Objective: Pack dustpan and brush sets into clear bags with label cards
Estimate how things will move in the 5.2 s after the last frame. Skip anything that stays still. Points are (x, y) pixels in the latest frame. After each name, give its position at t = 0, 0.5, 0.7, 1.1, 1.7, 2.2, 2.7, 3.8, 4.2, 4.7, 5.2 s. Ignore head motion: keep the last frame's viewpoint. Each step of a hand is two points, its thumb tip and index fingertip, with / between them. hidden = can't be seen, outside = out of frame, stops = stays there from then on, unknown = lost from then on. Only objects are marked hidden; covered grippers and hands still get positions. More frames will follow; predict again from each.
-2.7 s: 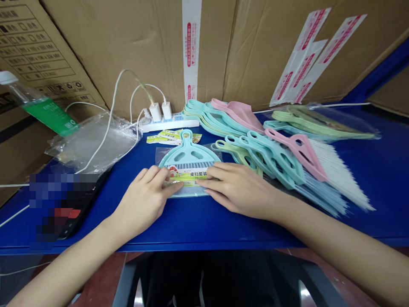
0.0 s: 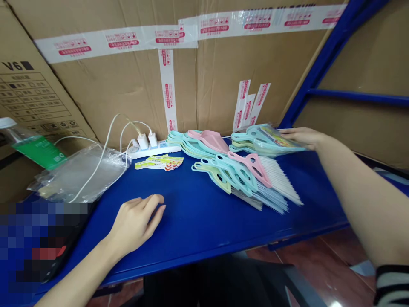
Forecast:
pink dustpan: (212, 140) (212, 140) (212, 140) (212, 140) (212, 140) (217, 141) (180, 157) (179, 203) (184, 204) (187, 209) (189, 209)
pink brush with white bristles: (263, 172) (263, 172) (263, 172) (263, 172) (267, 171) (267, 169) (262, 168) (183, 185) (184, 190) (185, 201) (186, 202)
left hand: (160, 204)/(161, 208) (160, 203)/(161, 207) (161, 203)/(161, 208) (163, 203)/(162, 208) (200, 160)/(201, 158) (207, 141)/(207, 147) (162, 179)/(169, 179) (141, 189)/(146, 195) (149, 193)/(148, 206) (150, 193)/(154, 201) (154, 195)/(157, 199)

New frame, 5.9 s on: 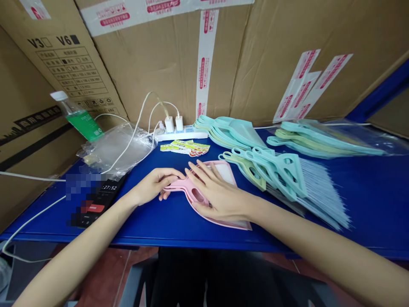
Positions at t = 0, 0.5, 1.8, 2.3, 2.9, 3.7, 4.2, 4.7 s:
pink dustpan: (212, 196) (212, 196) (211, 198) (206, 198) (201, 198) stops
pink brush with white bristles: (210, 189) (210, 190) (208, 191) (205, 193) (199, 193) stops
yellow-green label card: hidden hidden hidden hidden (195, 150) (203, 155) (207, 189) (210, 191)
left hand: (181, 178)/(185, 181) (182, 178)/(182, 184) (185, 183)/(187, 183) (174, 182)/(178, 187) (168, 175)/(164, 190) stops
right hand: (190, 205)/(183, 173) (189, 203)/(184, 174) (188, 202)/(184, 176) (192, 193)/(188, 168) (205, 151)/(202, 154) (211, 162)/(213, 169) (210, 192)/(209, 198) (206, 210)/(196, 173)

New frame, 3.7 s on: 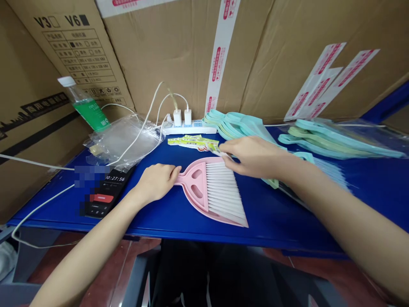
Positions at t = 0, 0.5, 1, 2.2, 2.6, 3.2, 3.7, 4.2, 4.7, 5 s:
pink dustpan: (210, 192) (211, 191) (211, 191) (211, 190) (211, 190) (212, 190) (213, 190) (213, 190) (213, 172) (219, 181)
pink brush with white bristles: (208, 187) (209, 186) (208, 186) (208, 186) (209, 185) (210, 185) (210, 186) (211, 185) (208, 170) (215, 178)
yellow-green label card: (215, 149) (221, 183) (221, 185) (223, 187) (223, 187) (223, 187) (223, 187) (223, 187) (225, 170) (232, 177)
pile of teal and green brushes: (302, 168) (302, 168) (302, 168) (302, 168) (313, 173) (321, 176) (325, 177) (326, 177) (328, 175) (328, 175)
left hand: (178, 168)/(172, 182) (178, 168)/(172, 183) (178, 168)/(171, 183) (180, 168)/(172, 183) (178, 168)/(172, 183) (181, 166)/(173, 180) (184, 169)/(175, 180) (186, 167)/(175, 178) (182, 159)/(171, 171) (187, 163)/(176, 175)
right hand: (224, 156)/(225, 163) (226, 186)/(222, 192) (218, 204)/(206, 167) (227, 177)/(218, 157) (244, 156)/(229, 158) (251, 149)/(237, 154) (241, 158)/(228, 159) (246, 155)/(235, 157) (225, 155)/(229, 134) (232, 173)/(215, 157)

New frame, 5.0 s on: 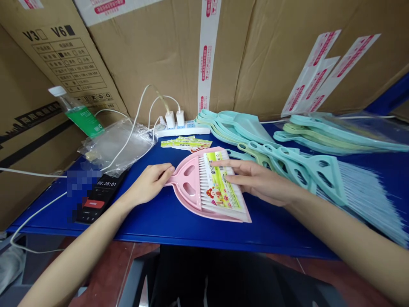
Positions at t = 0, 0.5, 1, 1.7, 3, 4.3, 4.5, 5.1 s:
pink dustpan: (206, 185) (211, 180) (216, 178) (222, 166) (222, 170) (209, 177) (210, 177) (206, 181)
pink brush with white bristles: (203, 182) (207, 177) (211, 176) (219, 164) (218, 167) (206, 174) (206, 175) (203, 178)
yellow-green label card: (221, 180) (222, 175) (225, 175) (237, 162) (239, 168) (224, 174) (226, 175) (216, 178)
clear plastic bag: hidden (122, 143) (139, 148) (149, 159) (157, 176) (185, 180) stops
left hand: (174, 168)/(164, 180) (148, 162)/(150, 155) (155, 164)/(158, 167) (165, 174)/(165, 164) (166, 177)/(169, 168) (153, 170)/(164, 165) (158, 168)/(166, 169) (160, 171)/(166, 172)
right hand: (219, 176)/(203, 160) (225, 174)/(209, 159) (225, 172)/(211, 158) (239, 162)/(224, 141) (237, 167)/(224, 144) (223, 172)/(213, 151) (223, 171)/(211, 152) (220, 172)/(208, 160)

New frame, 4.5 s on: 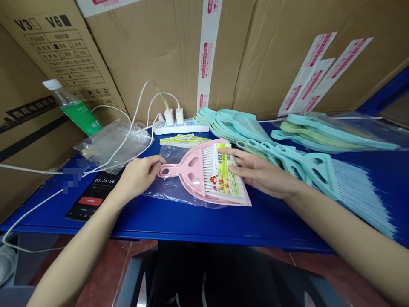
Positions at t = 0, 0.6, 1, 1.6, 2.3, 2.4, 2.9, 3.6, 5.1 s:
pink dustpan: (210, 174) (206, 178) (197, 179) (199, 178) (200, 178) (199, 178) (200, 178) (184, 177) (190, 168)
pink brush with white bristles: (206, 171) (203, 175) (194, 175) (196, 175) (197, 174) (197, 174) (197, 175) (182, 175) (188, 163)
yellow-green label card: (225, 171) (216, 175) (210, 176) (210, 175) (210, 175) (210, 174) (208, 175) (195, 175) (197, 171)
clear plastic bag: (184, 177) (184, 179) (181, 179) (183, 179) (184, 178) (184, 178) (185, 179) (190, 181) (199, 177)
left hand: (158, 164)/(165, 166) (160, 168)/(166, 169) (152, 165)/(160, 168) (153, 165)/(158, 168) (152, 166)/(157, 168) (152, 166)/(157, 168) (153, 166)/(156, 168) (140, 162)/(146, 164) (174, 184)/(181, 195)
right hand: (223, 168)/(211, 149) (219, 169)/(208, 157) (218, 175)/(209, 158) (214, 181)/(207, 164) (224, 169)/(215, 160) (223, 170)/(211, 161) (226, 169)/(216, 167) (225, 170)/(221, 173) (229, 166)/(229, 173)

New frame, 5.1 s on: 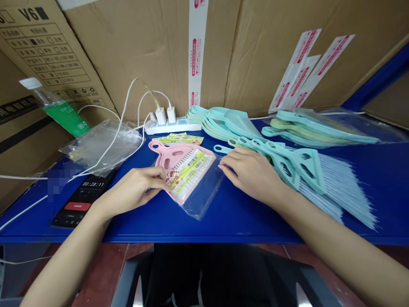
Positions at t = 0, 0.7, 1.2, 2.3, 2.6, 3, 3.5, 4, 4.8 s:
pink dustpan: (181, 168) (188, 172) (189, 169) stops
pink brush with white bristles: (179, 164) (187, 168) (189, 166) stops
left hand: (164, 186)/(173, 196) (153, 176)/(158, 189) (165, 179)/(167, 182) (171, 188)/(170, 194) (170, 185)/(173, 189) (177, 189)/(187, 185) (181, 192)/(188, 186) (179, 190)/(185, 188) (175, 192)/(175, 196)
right hand: (220, 164)/(221, 172) (230, 185)/(218, 177) (224, 190)/(227, 185) (218, 188)/(221, 187) (212, 185)/(206, 181) (212, 179)/(210, 186) (211, 181)/(212, 189) (212, 182)/(212, 189) (214, 185)/(216, 186)

